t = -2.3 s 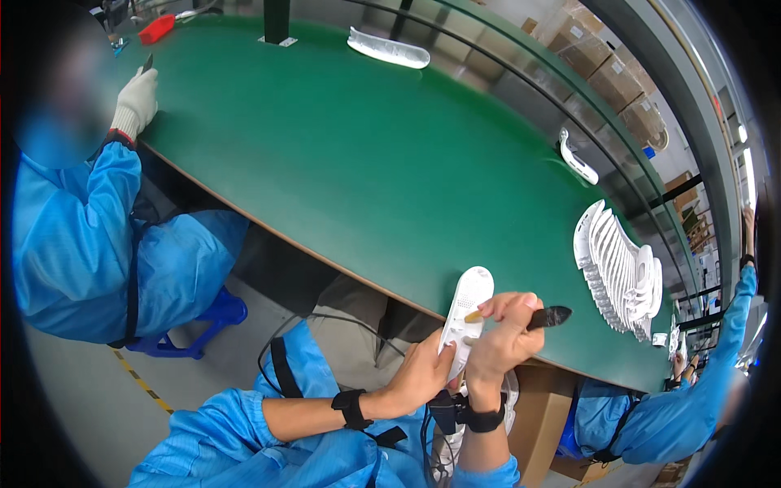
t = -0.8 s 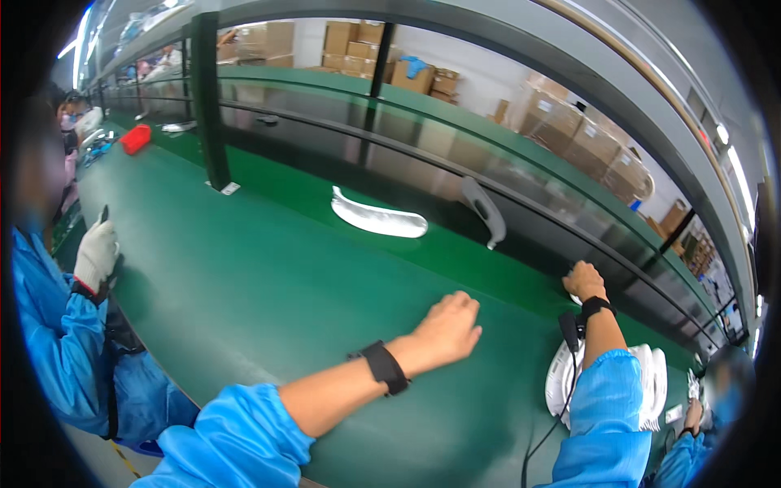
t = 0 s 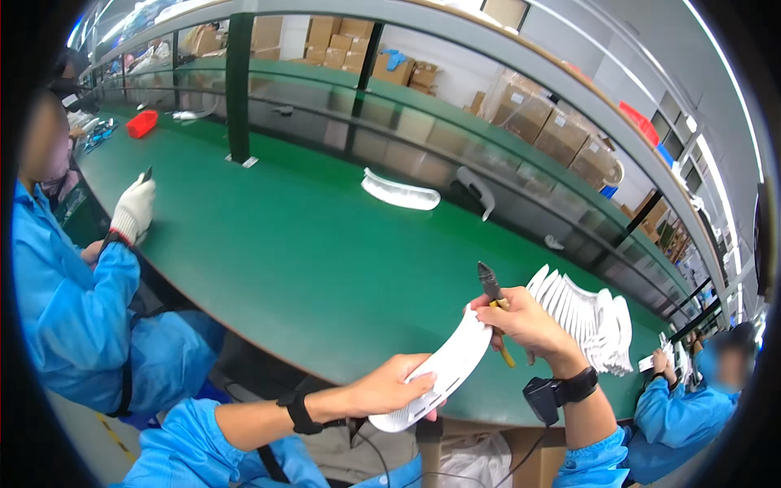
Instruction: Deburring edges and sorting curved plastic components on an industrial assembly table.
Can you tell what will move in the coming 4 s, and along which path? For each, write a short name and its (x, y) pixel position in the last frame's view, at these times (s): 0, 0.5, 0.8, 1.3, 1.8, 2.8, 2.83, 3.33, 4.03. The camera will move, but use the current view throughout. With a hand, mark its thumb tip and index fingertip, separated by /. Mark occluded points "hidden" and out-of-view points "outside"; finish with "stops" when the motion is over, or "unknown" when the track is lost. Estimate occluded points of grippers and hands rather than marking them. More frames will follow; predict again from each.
yellow-handled cutting pliers: (494, 305) (463, 400) (445, 405) (430, 413) (423, 401) (421, 371) (426, 379) (429, 406) (424, 400)
curved white plastic shell: (444, 371) (399, 400) (401, 398) (398, 403) (393, 400) (386, 401) stops
left hand: (437, 377)/(449, 383) (394, 405)/(401, 415) (400, 404)/(408, 415) (396, 407)/(403, 416) (393, 406)/(397, 415) (388, 402)/(393, 415) stops
right hand: (481, 311)/(476, 316) (463, 385)/(450, 397) (447, 387)/(433, 403) (431, 395)/(419, 410) (417, 382)/(408, 395) (415, 349)/(407, 371) (422, 359)/(412, 380) (423, 379)/(413, 396) (420, 378)/(412, 396)

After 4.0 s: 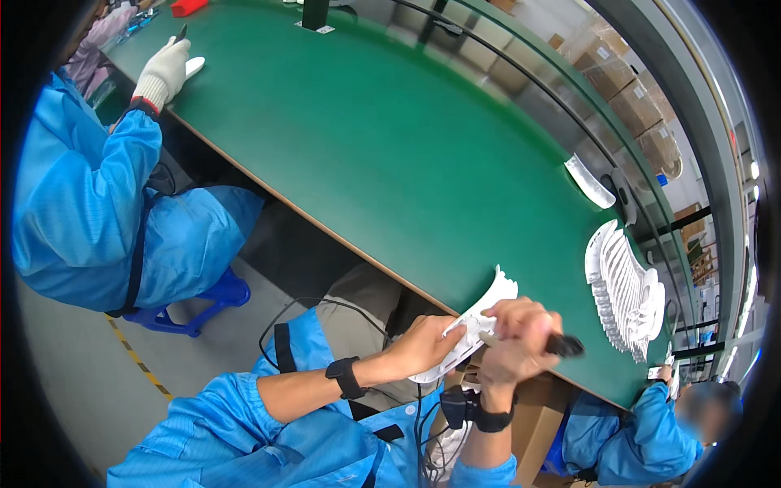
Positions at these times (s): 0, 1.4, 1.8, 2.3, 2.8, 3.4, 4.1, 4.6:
yellow-handled cutting pliers: (537, 340) (547, 305) (558, 331) (542, 347) (539, 349) (552, 367) (539, 353) (556, 372)
right hand: (544, 316)/(519, 332) (559, 284)/(538, 303) (571, 305)/(543, 324) (565, 331)/(535, 349) (558, 334)/(531, 349) (564, 338)/(533, 354) (551, 333)/(526, 345) (572, 351)/(542, 362)

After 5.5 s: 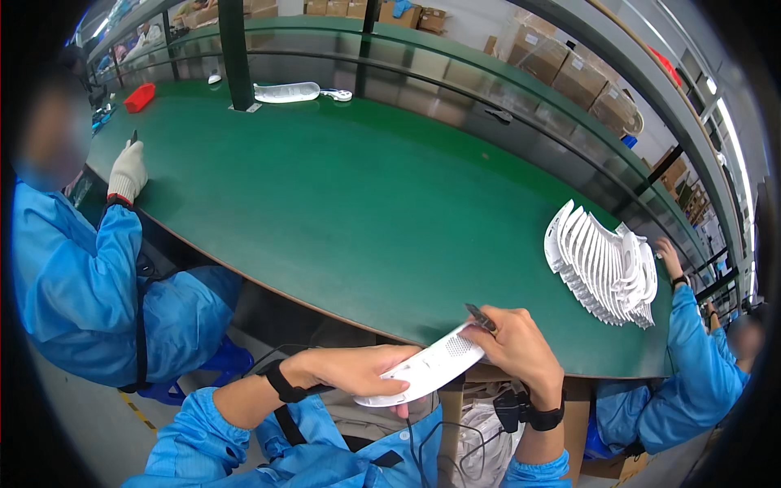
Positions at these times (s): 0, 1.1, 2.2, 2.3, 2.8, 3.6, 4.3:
yellow-handled cutting pliers: (491, 327) (466, 294) (471, 325) (472, 326) (483, 325) (501, 347) (492, 297)
curved white plastic shell: (426, 368) (426, 357) (431, 352) (430, 352) (431, 352) (441, 346) (436, 344)
left hand: (416, 382)/(433, 374) (432, 363)/(435, 375) (432, 362)/(435, 374) (432, 363)/(435, 375) (429, 362)/(434, 372) (436, 371)/(444, 364) (437, 365)/(441, 363)
right hand: (469, 329)/(478, 322) (463, 271)/(456, 300) (468, 302)/(465, 329) (470, 303)/(467, 330) (476, 301)/(473, 328) (507, 323)/(493, 348) (497, 274)/(485, 305)

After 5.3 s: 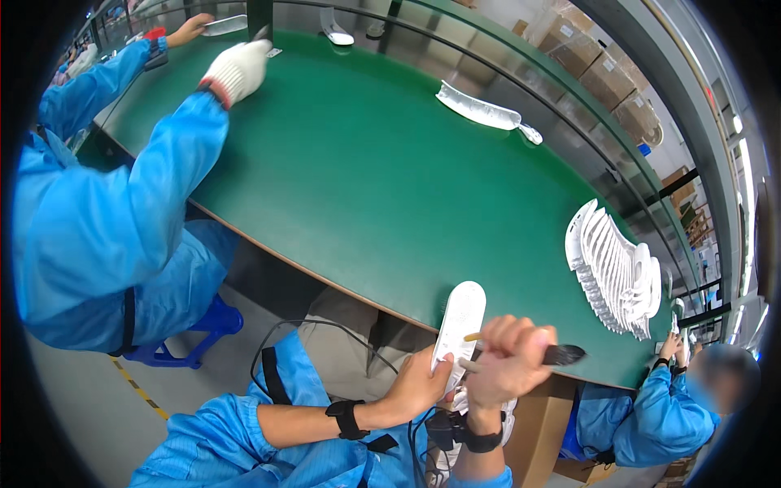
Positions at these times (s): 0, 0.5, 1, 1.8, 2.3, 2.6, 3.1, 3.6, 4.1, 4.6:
yellow-handled cutting pliers: (533, 353) (581, 352) (574, 338) (580, 341) (564, 330) (568, 320) (490, 300) (483, 241) (478, 224) (472, 211)
curved white plastic shell: (459, 335) (469, 320) (508, 68) (532, 67) stops
curved white plastic shell: (477, 109) (477, 109) (477, 109) (525, 117) (540, 107) (572, 119) stops
left hand: (452, 357)/(455, 363) (458, 344)/(456, 321) (464, 58)/(462, 39) (521, 113)/(515, 113) (512, 140)/(518, 116) (498, 171)/(502, 153) (328, 58)/(323, 52) (354, 57)/(339, 52) (506, 130)/(512, 120) (691, 306)/(681, 346)
right hand: (544, 327)/(524, 352) (597, 333)/(573, 352) (584, 323)/(567, 337) (585, 323)/(571, 342) (583, 322)/(573, 342) (575, 299)/(558, 318) (480, 285)/(497, 295) (473, 239)/(488, 241) (470, 228)/(484, 227) (466, 217)/(480, 214)

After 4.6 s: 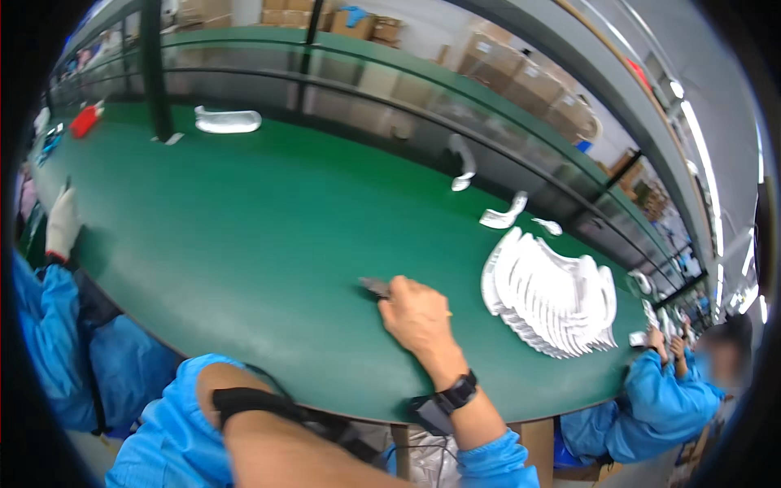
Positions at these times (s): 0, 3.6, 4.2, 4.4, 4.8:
yellow-handled cutting pliers: (393, 294) (430, 310) (412, 308) (418, 313) (416, 313)
curved white plastic shell: (228, 121) (228, 121) (228, 121) (228, 121) (417, 177)
left hand: (617, 386)/(618, 412) outside/(543, 479) (523, 478)/(527, 440) (441, 181)/(442, 164) (380, 171)/(380, 140)
right hand: (389, 301)/(402, 296) (423, 310)/(434, 307) (409, 317)/(421, 311) stops

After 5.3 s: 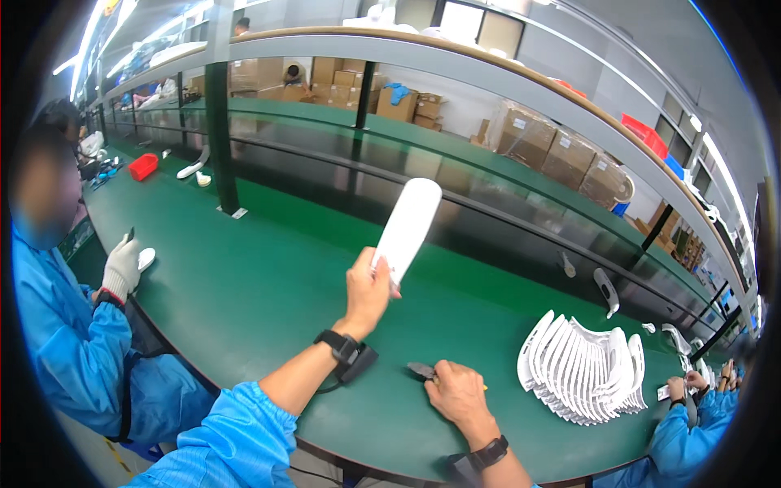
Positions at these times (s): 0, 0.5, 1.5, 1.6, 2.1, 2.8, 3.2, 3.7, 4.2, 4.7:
curved white plastic shell: (405, 234) (434, 263) (427, 267) (426, 267) (401, 272) (425, 288) (466, 305) (476, 355) (476, 367) (467, 351)
left hand: (384, 256)/(389, 266) (395, 292)/(397, 294) (395, 290)/(398, 298) (394, 288)/(397, 297) (386, 296)/(390, 309) (401, 311)/(405, 323) (427, 329)/(431, 319) (429, 349)/(446, 343) (430, 351)/(447, 349) (422, 339)/(438, 334)

